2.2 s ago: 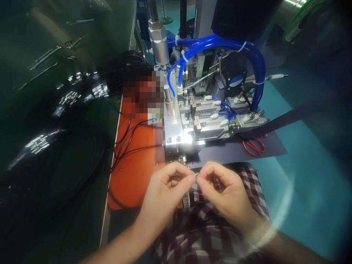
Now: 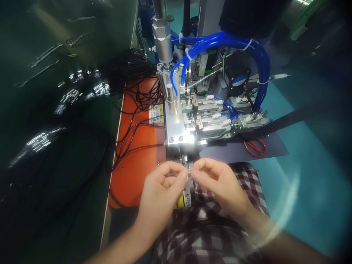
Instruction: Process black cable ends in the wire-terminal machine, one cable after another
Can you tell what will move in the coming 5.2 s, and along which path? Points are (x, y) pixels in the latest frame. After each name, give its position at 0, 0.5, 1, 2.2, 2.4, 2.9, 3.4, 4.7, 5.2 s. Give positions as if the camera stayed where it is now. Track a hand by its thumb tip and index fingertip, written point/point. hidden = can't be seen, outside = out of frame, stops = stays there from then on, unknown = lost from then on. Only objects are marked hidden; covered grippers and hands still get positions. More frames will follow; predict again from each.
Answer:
left hand: (190, 171)/(186, 180) (191, 171)/(187, 178) (190, 173)/(187, 181) (187, 171)/(186, 179) (186, 170)/(185, 178) (190, 172)/(187, 183) (190, 174)/(188, 185) (175, 166)/(186, 160) (175, 164)/(184, 163)
right hand: (190, 173)/(195, 178) (191, 175)/(194, 177) (193, 176)/(198, 181) (191, 174)/(196, 183) (191, 174)/(195, 181) (192, 172)/(195, 182) (195, 171)/(197, 182) (189, 154)/(194, 164) (190, 155)/(192, 163)

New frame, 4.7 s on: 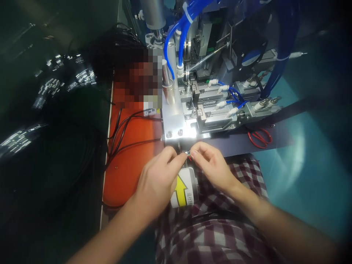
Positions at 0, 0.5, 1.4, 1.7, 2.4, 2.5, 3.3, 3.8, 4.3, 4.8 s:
black cable with stripped end: (114, 207) (116, 204) (114, 203) (114, 202) (114, 201) (114, 201) (115, 198) (115, 199) stops

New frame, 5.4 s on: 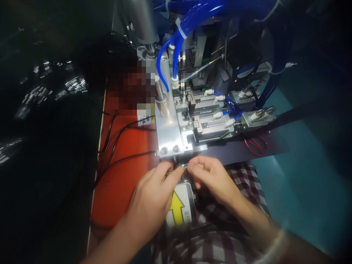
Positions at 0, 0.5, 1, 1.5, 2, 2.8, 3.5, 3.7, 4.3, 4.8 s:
black cable with stripped end: (102, 230) (103, 230) (102, 234) (98, 234) (97, 236) (94, 240) (92, 242) (87, 255) (151, 182) (147, 181)
left hand: (166, 179)/(182, 169) (169, 178)/(182, 170) (168, 178)/(179, 171) (169, 177)/(179, 170) (169, 178)/(180, 170) (167, 179)/(180, 170) (169, 178)/(181, 171) (167, 179)/(181, 171) (137, 180)/(146, 176) (130, 194)/(151, 172)

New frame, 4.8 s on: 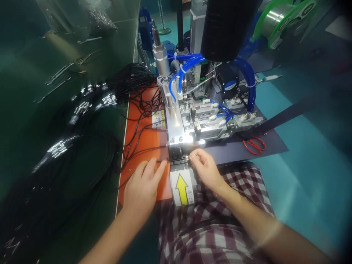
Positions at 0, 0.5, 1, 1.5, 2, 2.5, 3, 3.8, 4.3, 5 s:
black cable with stripped end: (161, 162) (129, 179) (124, 172) (129, 166) (134, 161) (139, 155) stops
black cable with stripped end: hidden hidden hidden hidden (129, 211) (142, 204) (152, 169) (188, 196) (187, 175) (191, 181)
left hand: (148, 176)/(163, 162) (153, 177)/(164, 163) (148, 163)/(161, 150) (145, 184)/(155, 167) (121, 210)/(134, 195) (119, 193)/(126, 183) (100, 170)/(101, 166) (189, 208)/(188, 183) (191, 173)/(188, 178) (189, 184)/(193, 186)
right hand: (190, 155)/(195, 163) (202, 154)/(199, 163) (212, 172)/(211, 180) (210, 205)/(218, 214) unknown

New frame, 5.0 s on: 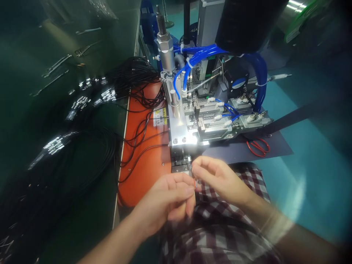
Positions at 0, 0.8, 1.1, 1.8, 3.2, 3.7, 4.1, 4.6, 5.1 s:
black cable with stripped end: (195, 185) (186, 175) (187, 175) (184, 178) (188, 179) (189, 178) (192, 177) (194, 178) (197, 181)
left hand: (193, 188)/(196, 190) (189, 178)/(190, 182) (189, 178)/(190, 180) (186, 177)/(189, 178) (189, 179)/(188, 179) (191, 178)/(190, 179) (193, 175)/(193, 182) (195, 179)/(194, 181) (199, 184)/(195, 180)
right hand: (193, 165)/(198, 176) (194, 175)/(183, 168) (195, 173)/(183, 167) (194, 175)/(184, 171) (190, 176)/(194, 182) (192, 176)/(196, 181) (196, 175)/(199, 181) (196, 176)/(200, 181) (202, 178)/(204, 181)

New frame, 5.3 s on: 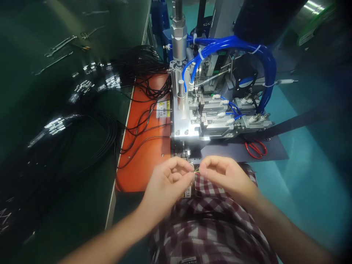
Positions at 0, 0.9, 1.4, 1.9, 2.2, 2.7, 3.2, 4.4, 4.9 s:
black cable with stripped end: (195, 172) (193, 177) (193, 170) (181, 153) (183, 155) (185, 159) (188, 165) (185, 159) (188, 162)
left hand: (197, 175)/(193, 173) (191, 181)/(195, 182) (195, 172)/(190, 178) (181, 151)/(178, 160) (182, 152)/(180, 161) (185, 155)/(182, 164) (190, 163)/(183, 169) (187, 158)/(182, 164) (190, 161)/(184, 168)
right hand: (198, 171)/(202, 177) (203, 176)/(202, 183) (194, 162)/(195, 171) (187, 151)/(188, 158) (187, 154)/(189, 161) (188, 156)/(191, 162) (188, 159)/(191, 164) (188, 159)/(190, 164) (195, 157)/(193, 161)

